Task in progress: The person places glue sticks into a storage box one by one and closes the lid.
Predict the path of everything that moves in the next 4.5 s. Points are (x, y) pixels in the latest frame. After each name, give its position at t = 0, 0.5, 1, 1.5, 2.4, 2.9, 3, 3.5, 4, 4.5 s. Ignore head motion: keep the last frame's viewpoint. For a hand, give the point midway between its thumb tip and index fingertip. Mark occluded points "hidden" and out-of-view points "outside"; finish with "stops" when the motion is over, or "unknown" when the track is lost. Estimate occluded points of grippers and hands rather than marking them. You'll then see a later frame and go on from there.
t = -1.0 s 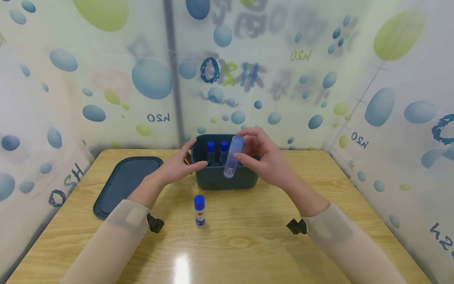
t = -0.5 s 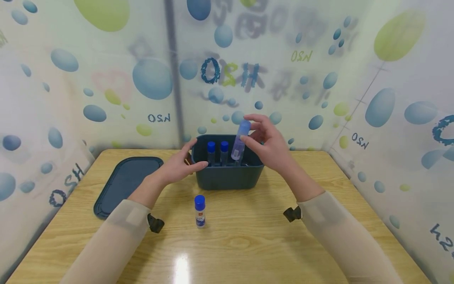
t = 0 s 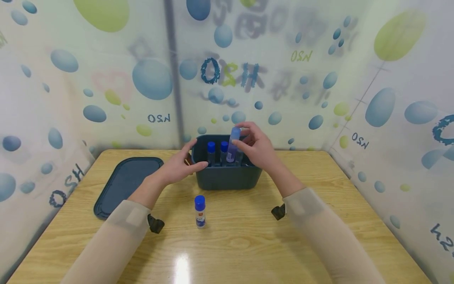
translucent light blue glue stick: (233, 145) (220, 150) (212, 152) (213, 157) stops
right hand: (230, 134) (216, 139) (208, 142) (208, 152) (208, 155) (207, 154) (207, 154) (208, 151) (209, 144) (212, 144)

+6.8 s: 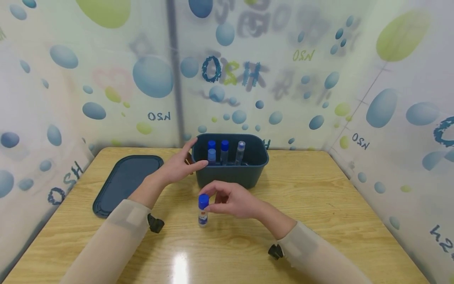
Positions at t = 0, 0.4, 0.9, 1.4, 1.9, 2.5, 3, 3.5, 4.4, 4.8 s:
white glue stick with blue cap: (204, 211) (217, 201) (236, 187) (250, 173) (257, 150) (251, 146) (239, 150) (231, 151) (227, 158) (227, 158)
right hand: (199, 203) (214, 193) (234, 179) (249, 162) (258, 137) (249, 133) (237, 138) (228, 139) (224, 153) (223, 154)

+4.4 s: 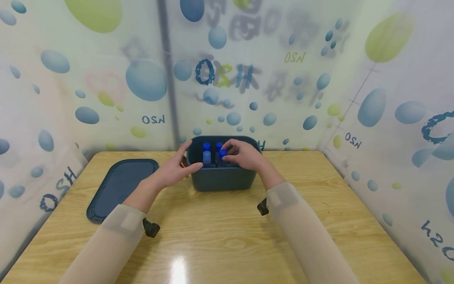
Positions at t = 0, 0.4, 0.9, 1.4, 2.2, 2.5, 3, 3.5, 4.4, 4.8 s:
left hand: (193, 152) (192, 152) (193, 152) (193, 152) (193, 152) (193, 152) (193, 152) (193, 152) (183, 148) (155, 169)
right hand: (218, 155) (218, 156) (217, 156) (217, 155) (219, 148) (223, 142) (247, 147) (255, 155) stops

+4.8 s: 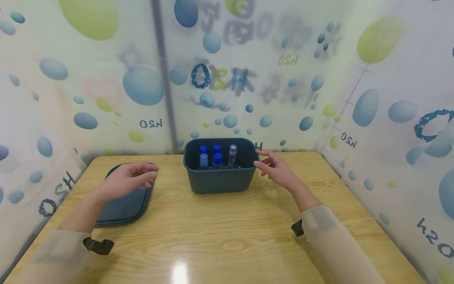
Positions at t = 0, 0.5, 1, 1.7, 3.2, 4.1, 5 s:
dark blue storage box lid: (121, 193) (121, 193) (121, 193) (123, 194) (117, 190) (128, 175) (143, 138)
left hand: (153, 172) (104, 187) (88, 204) (89, 205) (85, 193) (95, 174) (107, 135)

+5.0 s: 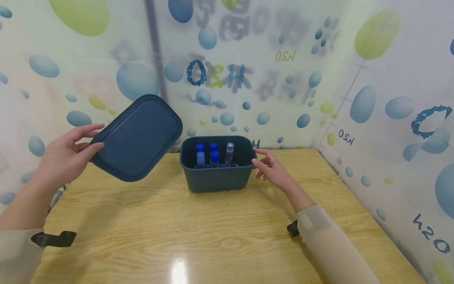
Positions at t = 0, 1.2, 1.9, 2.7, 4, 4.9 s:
dark blue storage box lid: (138, 137) (186, 115) (206, 117) (220, 126) (219, 142) (218, 150)
left hand: (101, 134) (156, 105) (181, 108) (193, 118) (191, 148) (189, 168)
right hand: (250, 155) (249, 155) (249, 155) (253, 124) (247, 144) (246, 162)

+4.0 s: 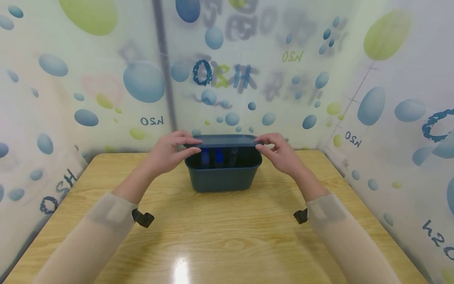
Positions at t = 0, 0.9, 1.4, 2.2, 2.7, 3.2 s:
dark blue storage box lid: (224, 142) (222, 150) stops
left hand: (196, 148) (194, 168) (193, 172) (189, 150) stops
right hand: (253, 145) (250, 163) (251, 165) (249, 149) stops

